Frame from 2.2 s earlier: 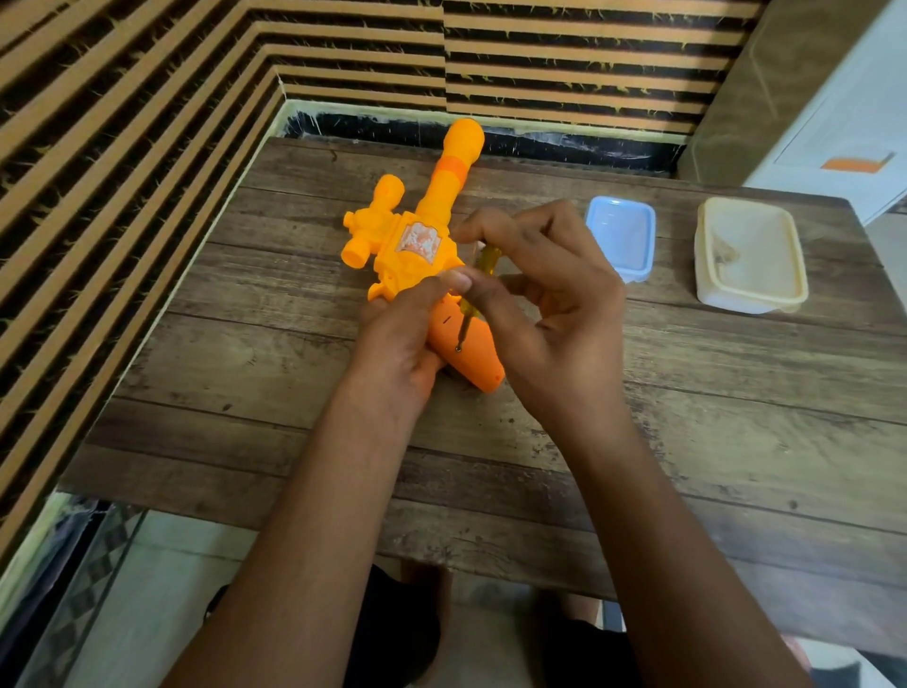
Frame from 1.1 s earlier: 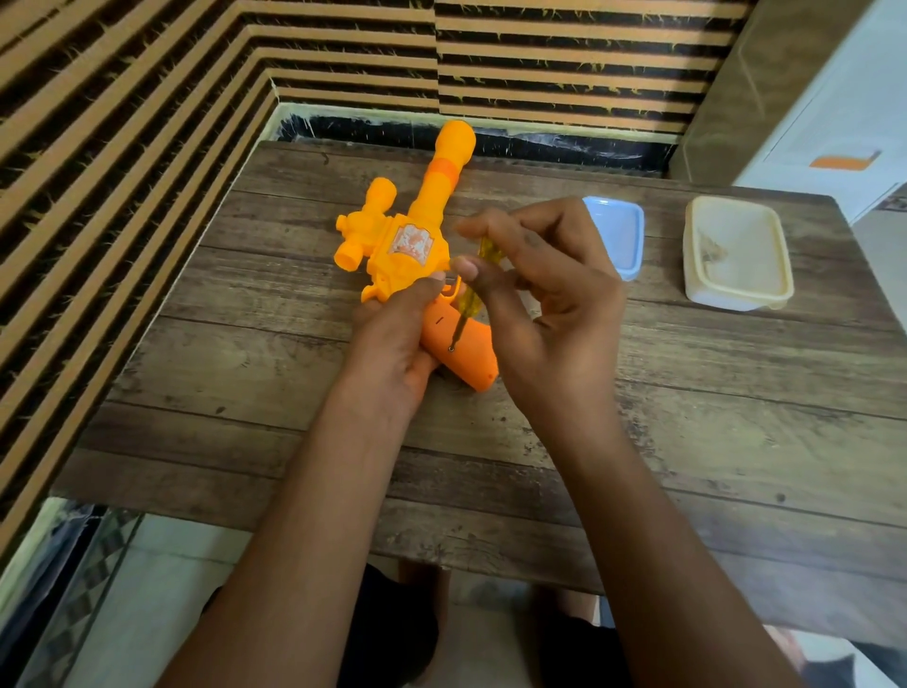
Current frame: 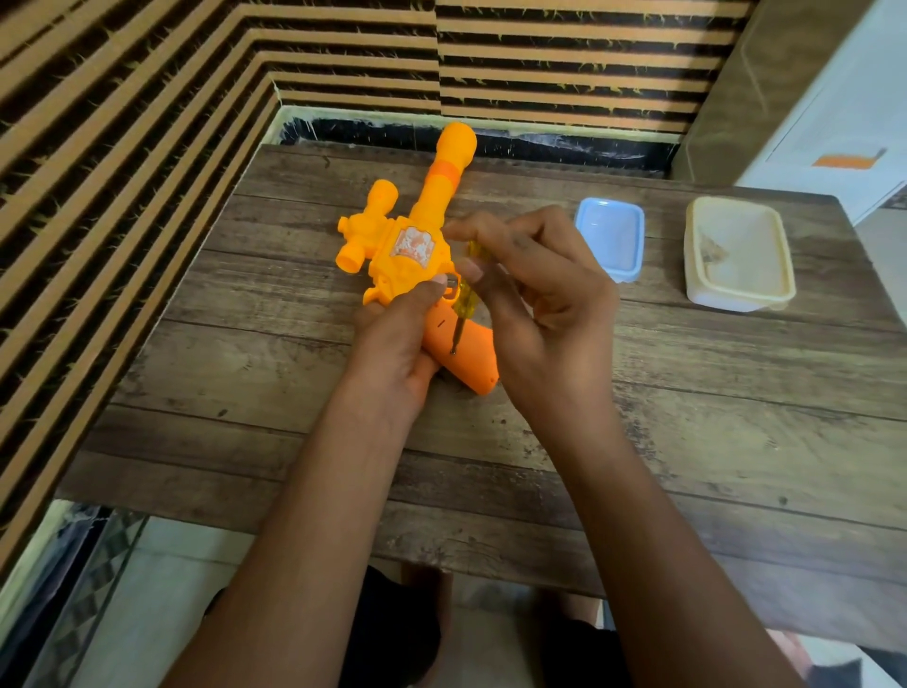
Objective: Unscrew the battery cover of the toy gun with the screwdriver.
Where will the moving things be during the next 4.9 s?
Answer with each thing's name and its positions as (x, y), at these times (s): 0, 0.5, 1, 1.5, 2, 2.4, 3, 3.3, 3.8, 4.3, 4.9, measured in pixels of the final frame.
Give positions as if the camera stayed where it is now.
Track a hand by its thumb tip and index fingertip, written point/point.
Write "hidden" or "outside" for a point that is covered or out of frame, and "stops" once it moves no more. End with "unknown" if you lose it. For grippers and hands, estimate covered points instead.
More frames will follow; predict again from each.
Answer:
orange and yellow toy gun: (412, 262) (412, 259) (411, 259) (410, 260) (411, 260) (411, 259) (409, 260) (397, 258) (390, 258) (391, 259) (407, 226)
yellow screwdriver: (466, 295) (461, 289) (459, 293) (457, 288) (468, 285) (470, 277) (512, 257) (488, 281) (475, 271) (479, 268) (477, 282)
orange battery cover: (466, 350) (466, 349) (464, 349) (463, 350) (465, 350) (465, 350) (462, 346) (452, 343) (442, 344) (443, 343) (451, 311)
small metal screw: (453, 352) (453, 351) (453, 350) (452, 349) (453, 351) (453, 350) (449, 348) (438, 346) (430, 348) (430, 346) (446, 311)
left hand: (449, 281)/(434, 273) (465, 276)/(447, 265) (463, 280)/(444, 262) (462, 289)/(447, 265) (448, 282)/(436, 268) (449, 281)/(439, 268) (443, 281)/(435, 268) (430, 278)/(418, 265) (424, 276)/(416, 265) (423, 277)/(416, 265) (420, 251)/(426, 241)
right hand: (475, 259)/(461, 229) (463, 269)/(458, 242) (459, 274)/(453, 233) (458, 280)/(459, 232) (493, 271)/(492, 205) (489, 275)/(491, 208) (535, 259)/(539, 228) (521, 293)/(493, 259) (480, 310)/(466, 307) (473, 320)/(460, 319) (479, 299)/(460, 280)

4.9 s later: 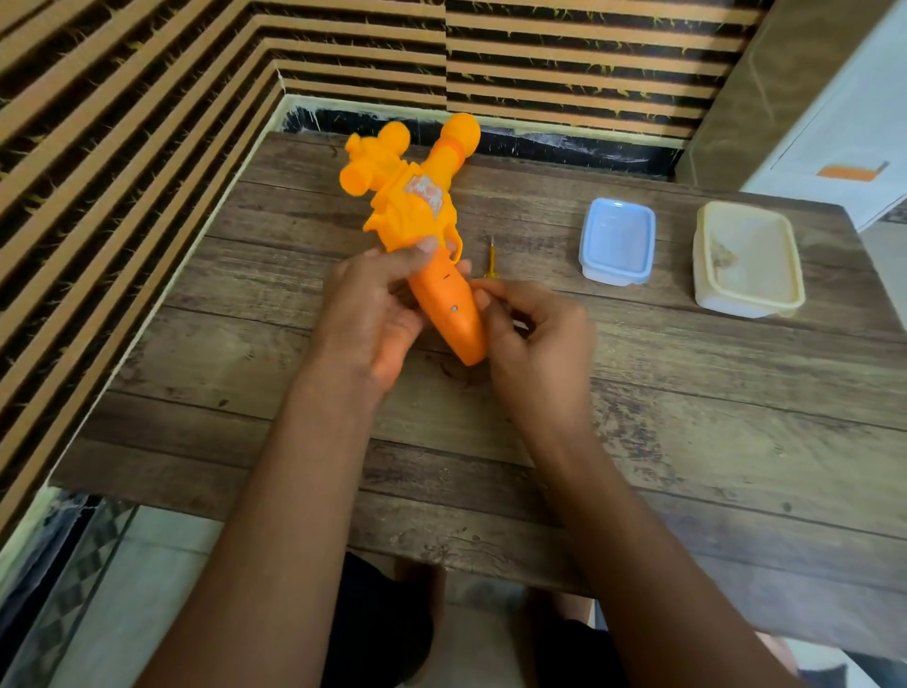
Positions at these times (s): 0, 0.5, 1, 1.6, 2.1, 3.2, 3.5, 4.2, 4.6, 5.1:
orange and yellow toy gun: (419, 220) (480, 206) (483, 207) (495, 218) (493, 220) (500, 224) (503, 227) (505, 229) (507, 230) (500, 225)
left hand: (432, 246)/(437, 237) (486, 254)/(460, 215) (492, 252)/(463, 216) (511, 260)/(476, 212) (508, 260)/(470, 214) (512, 269)/(475, 219) (517, 275)/(483, 223) (525, 276)/(478, 221) (526, 278)/(484, 222) (522, 271)/(486, 223)
right hand: (490, 297)/(471, 277) (467, 339)/(456, 313) (469, 334)/(460, 313) (473, 343)/(464, 330) (470, 348)/(461, 331) (466, 351)/(457, 329) (467, 354)/(457, 329) (470, 362)/(457, 323) stops

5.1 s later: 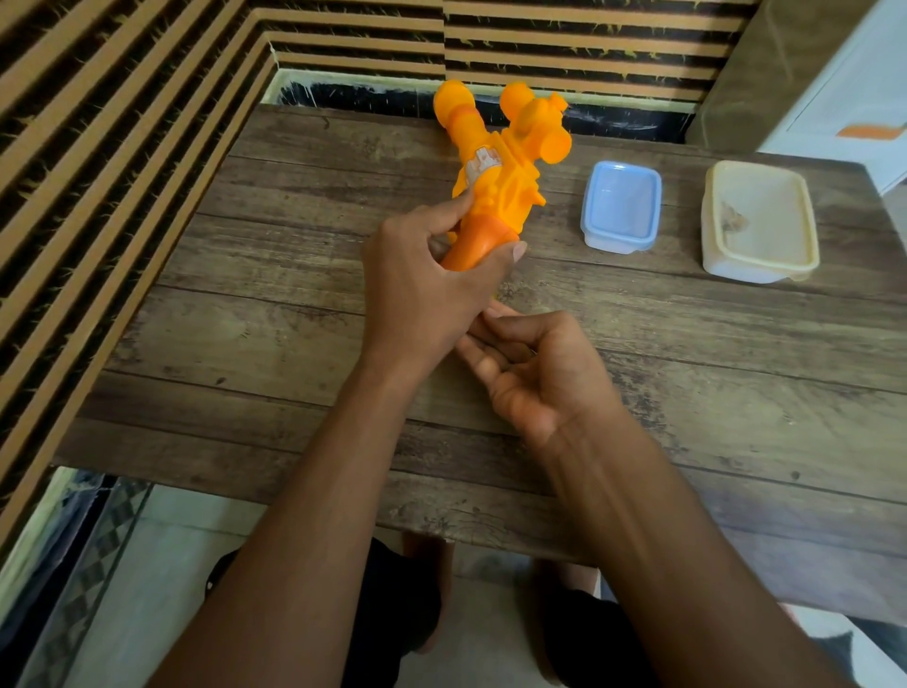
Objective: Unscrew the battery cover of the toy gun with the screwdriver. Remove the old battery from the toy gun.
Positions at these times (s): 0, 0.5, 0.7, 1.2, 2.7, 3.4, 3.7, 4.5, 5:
orange and yellow toy gun: (497, 190) (498, 189) (480, 177) (404, 201) (422, 215) stops
orange battery cover: hidden hidden hidden (460, 308) (477, 309) (463, 299) (502, 302) (596, 309) (586, 306)
left hand: (521, 239)/(483, 190) (525, 239)/(499, 190) (505, 211)/(467, 177) (445, 237)/(402, 218) (460, 240)/(439, 246) (459, 242)/(436, 263) (456, 241)/(436, 258) (454, 241)/(444, 237) (452, 240)/(444, 234)
right hand: (473, 335)/(460, 299) (472, 329)/(469, 304) (512, 317)/(500, 312) (572, 384)/(558, 396) (456, 331)/(472, 303) (479, 360)/(493, 338) (479, 368)/(492, 354) (583, 316)/(581, 298) (576, 310)/(594, 316)

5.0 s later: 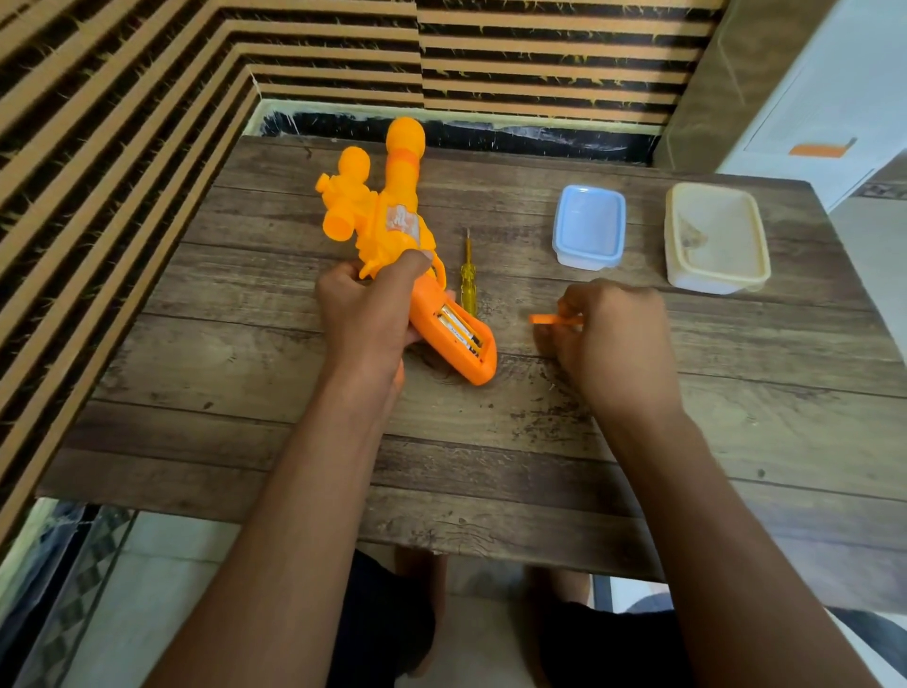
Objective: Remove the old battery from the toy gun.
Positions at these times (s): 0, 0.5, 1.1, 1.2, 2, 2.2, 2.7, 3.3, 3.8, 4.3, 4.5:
orange and yellow toy gun: (398, 241) (398, 241) (379, 245) (380, 244) (370, 245) stops
yellow screwdriver: (468, 277) (468, 277) (467, 270) (470, 271) (485, 259) (491, 255) (478, 278) (465, 283) (432, 294) (454, 279) (429, 259)
orange battery cover: (556, 319) (546, 342) (551, 344) (552, 344) (560, 346) stops
AA battery: (461, 326) (462, 324) (445, 328) (445, 328) (430, 330) (430, 328) (432, 328) (432, 329) (434, 327) (429, 318) (420, 315)
AA battery: (455, 333) (456, 333) (439, 337) (439, 336) (424, 340) (424, 338) (425, 337) (425, 338) (427, 335) (423, 327) (415, 324)
left hand: (429, 262)/(422, 257) (430, 261)/(420, 253) (406, 266)/(394, 254) (405, 266)/(392, 255) (392, 263)/(383, 255) (392, 263)/(385, 256) (396, 258)/(381, 254) (394, 259)/(376, 260) (397, 257)/(386, 257) (391, 267)/(391, 257) (400, 268)/(406, 259)
right hand: (550, 324)/(567, 328) (533, 337)/(543, 329) (464, 296)/(473, 311) (455, 296)/(473, 308) (509, 262)/(501, 249) (524, 251)/(510, 245) (510, 256)/(498, 258) (489, 248)/(496, 259) (457, 261)/(466, 271) (429, 275)/(438, 271) (405, 268)/(425, 238)

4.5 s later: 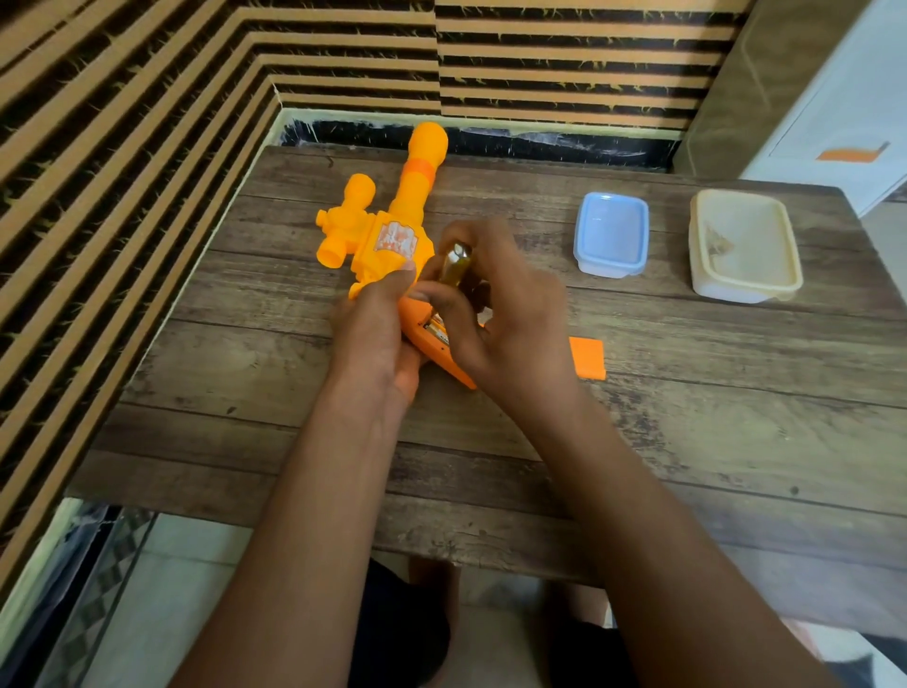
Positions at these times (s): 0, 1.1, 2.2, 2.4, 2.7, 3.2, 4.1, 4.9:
yellow screwdriver: (452, 270) (452, 226) (426, 210) (430, 208) (430, 208) (437, 203) (464, 295) (467, 272)
AA battery: (441, 325) (417, 326) (440, 334) (447, 334) (452, 336) (457, 336) hidden hidden
AA battery: (435, 333) (437, 339) (451, 344) (456, 345) (460, 349) (463, 354) (444, 346) (439, 343)
left hand: (421, 277)/(427, 268) (362, 254)/(399, 265) (376, 260)/(405, 264) (380, 262)/(410, 264) (386, 264)/(417, 265) (388, 268)/(419, 270) (376, 259)/(407, 271) (374, 254)/(398, 270)
right hand: (429, 279)/(449, 249) (446, 204)/(452, 212) (410, 205)/(410, 205) (413, 205)/(413, 207) (411, 205)/(411, 207) (417, 200)/(414, 203) (438, 311)/(461, 306) (479, 284)/(479, 284)

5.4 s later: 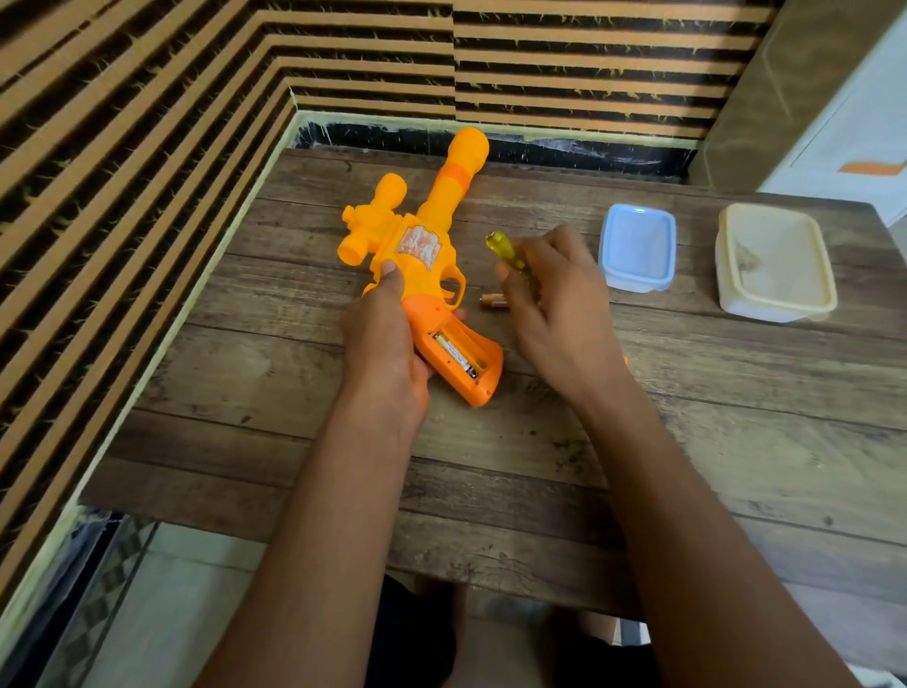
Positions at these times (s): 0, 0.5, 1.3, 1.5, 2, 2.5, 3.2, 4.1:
yellow screwdriver: (506, 252) (540, 261) (512, 287) (514, 306) (535, 328) (564, 315) (494, 295) (509, 304)
AA battery: (456, 356) (455, 355) (456, 355) (453, 357) (450, 354) (449, 342) (465, 354) (489, 315)
right hand: (510, 265)/(512, 278) (523, 249)/(530, 232) (493, 295)/(503, 238) (499, 317)/(509, 283) (523, 337)/(539, 312) (553, 312)/(597, 295) (488, 318)/(482, 295) (503, 317)/(510, 311)

